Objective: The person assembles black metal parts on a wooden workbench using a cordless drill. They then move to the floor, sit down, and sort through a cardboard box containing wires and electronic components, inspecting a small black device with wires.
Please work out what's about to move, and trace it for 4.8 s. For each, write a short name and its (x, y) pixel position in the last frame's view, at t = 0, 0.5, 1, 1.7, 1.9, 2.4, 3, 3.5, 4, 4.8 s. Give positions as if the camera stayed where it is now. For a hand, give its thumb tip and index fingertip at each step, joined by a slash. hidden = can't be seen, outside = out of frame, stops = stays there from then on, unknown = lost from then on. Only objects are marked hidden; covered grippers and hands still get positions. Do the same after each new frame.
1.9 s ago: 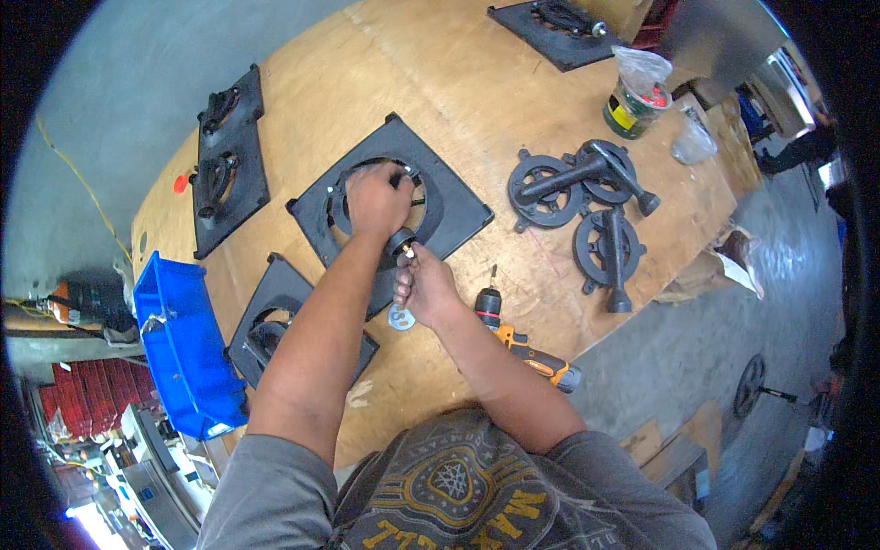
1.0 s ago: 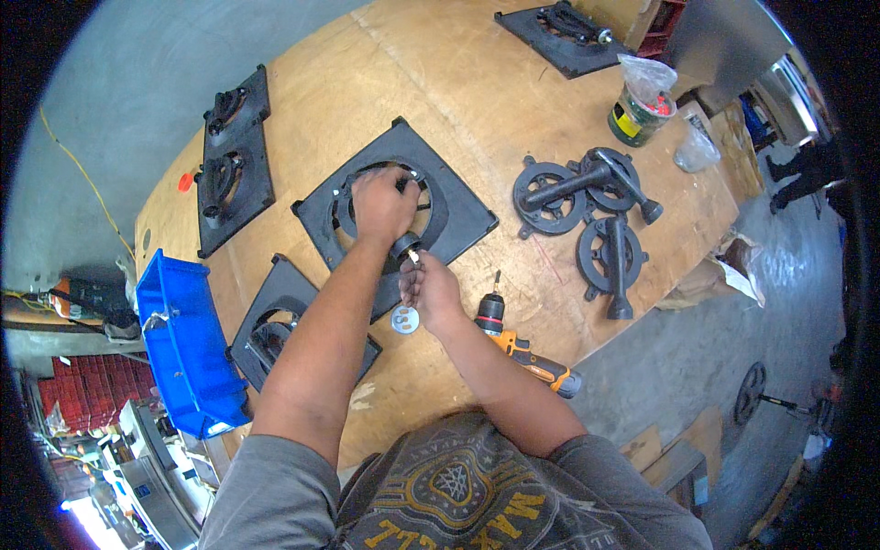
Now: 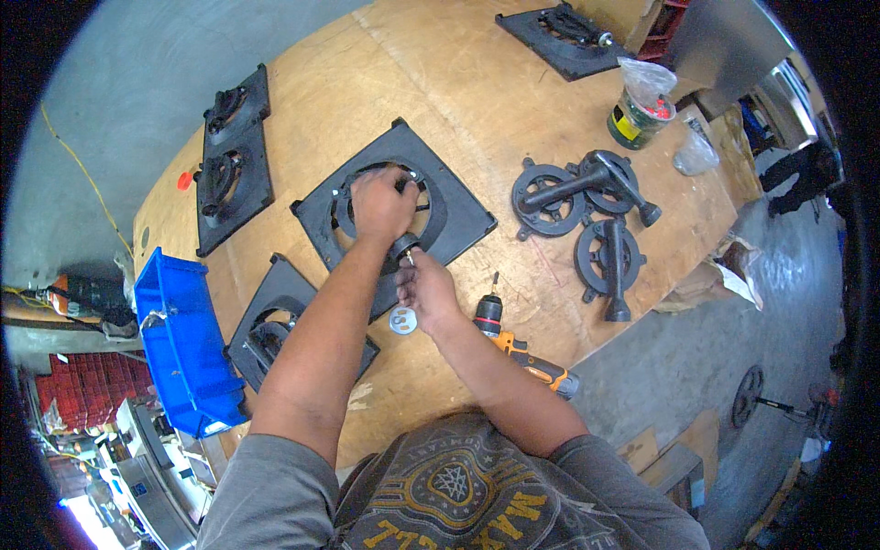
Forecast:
right hand: (415, 249)/(403, 264) (433, 239)/(420, 255) (408, 261)/(413, 264) (412, 253)/(415, 263) (409, 260)/(408, 271) (410, 257)/(418, 268) (434, 249)/(422, 258) (418, 255)/(417, 257) (424, 250)/(410, 268) (415, 252)/(410, 268)

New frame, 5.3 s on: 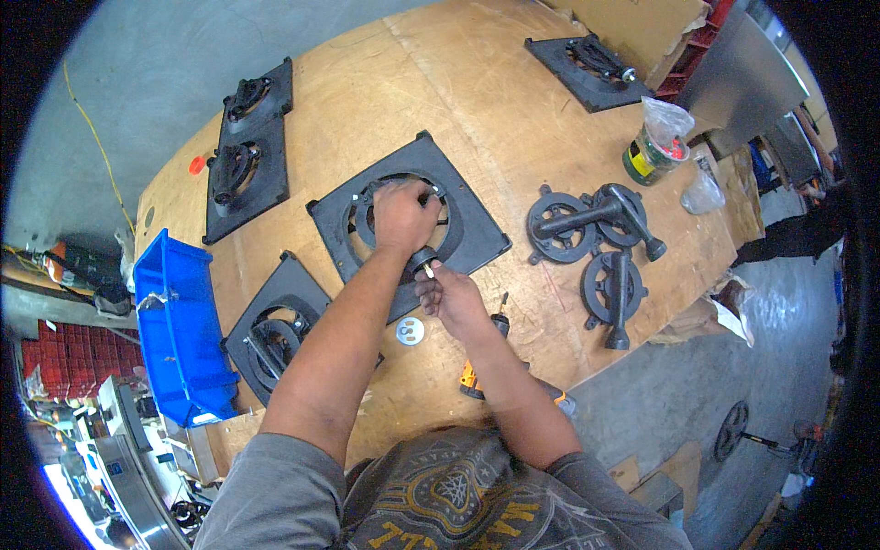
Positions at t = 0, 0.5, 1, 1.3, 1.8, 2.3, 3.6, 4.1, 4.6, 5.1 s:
small brass threaded fitting: (429, 271) (429, 272) (429, 272) (427, 273) (409, 267) (413, 265) (441, 270) (440, 270) (420, 332) (435, 337)
left hand: (434, 201)/(427, 194) (434, 201)/(427, 194) (432, 201)/(424, 194) (435, 198)/(427, 194) (416, 196)/(406, 187) (424, 197)/(415, 190) (439, 195)/(433, 192) (442, 195)/(436, 193) (443, 194)/(438, 191) (431, 206)/(424, 195)
right hand: (435, 262)/(418, 278) (443, 257)/(424, 276) (420, 271)/(429, 278) (429, 268)/(420, 283) (410, 260)/(404, 269) (410, 259)/(413, 265) (447, 258)/(444, 259) (440, 269)/(452, 253) (415, 328)/(416, 325) (430, 341)/(434, 329)

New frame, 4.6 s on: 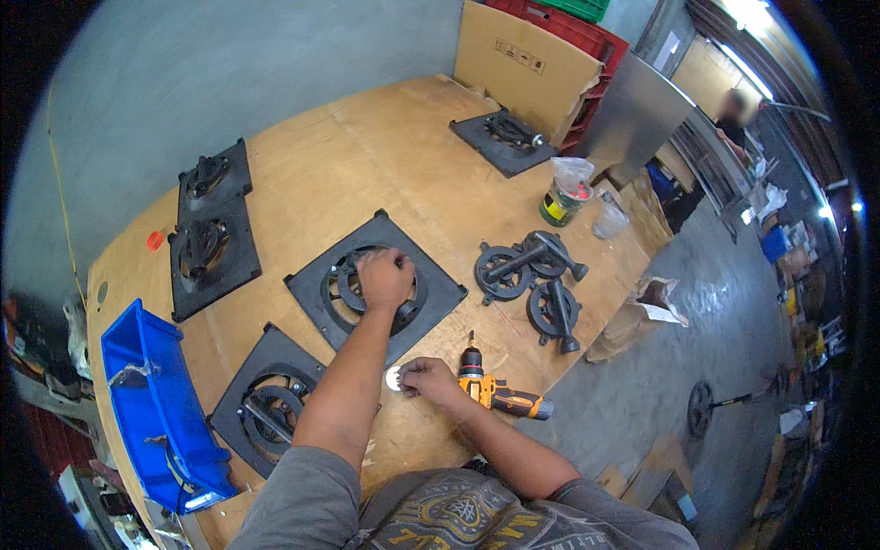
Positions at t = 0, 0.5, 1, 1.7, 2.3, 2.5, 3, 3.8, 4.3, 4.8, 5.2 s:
small brass threaded fitting: (404, 379) (420, 379) (446, 403) (438, 406) (447, 422) (454, 424) (455, 418) (451, 413) (449, 410) (441, 406) (425, 349)
round silver slotted disc: (395, 378) (395, 378) (403, 372) (401, 383) (401, 383) (401, 383) (408, 359) hidden hidden hidden hidden
left hand: (407, 259)/(400, 257) (404, 268)/(395, 260) (392, 379)/(390, 376) (430, 412)/(418, 400) (447, 434)/(437, 422) (435, 424)/(427, 407) (404, 367)/(398, 361) (398, 312)/(387, 294) (392, 311)/(389, 296) (397, 310)/(406, 291) (395, 325)/(406, 294)
right hand: (399, 376)/(398, 374) (417, 383)/(417, 373) (444, 409)/(442, 400) (444, 411)/(445, 399) (450, 423)/(451, 415) (453, 427)/(454, 419) (454, 421)/(456, 414) (445, 417)/(448, 410) (442, 412)/(445, 405) (438, 410)/(437, 404) (426, 343)/(426, 337)

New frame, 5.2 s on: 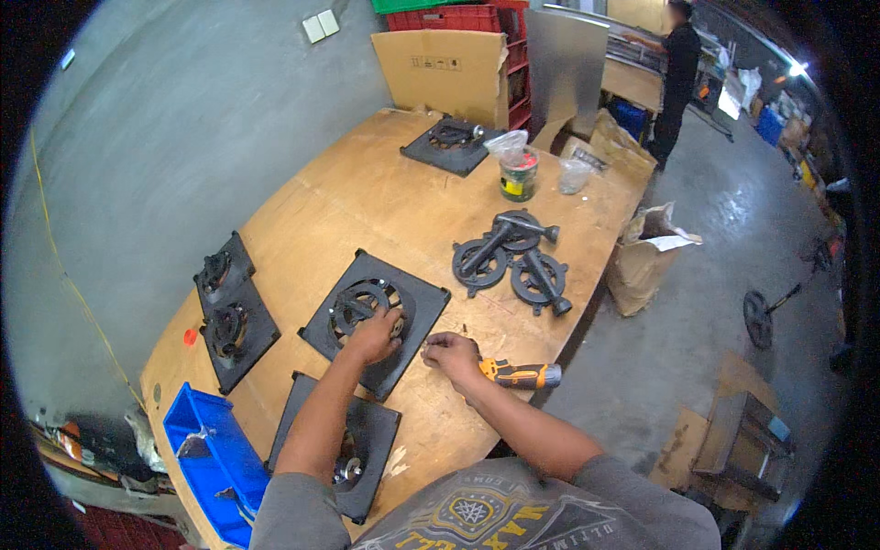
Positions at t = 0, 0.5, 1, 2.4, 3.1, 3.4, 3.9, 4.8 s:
small brass threaded fitting: (426, 353) (398, 333) (399, 332) (400, 331) (402, 337) (404, 331) stops
right hand: (424, 348)/(425, 342) (396, 339)/(401, 331) (400, 338)/(402, 331) (401, 326)/(405, 324) (400, 337)/(406, 344) (401, 330)/(407, 337) stops

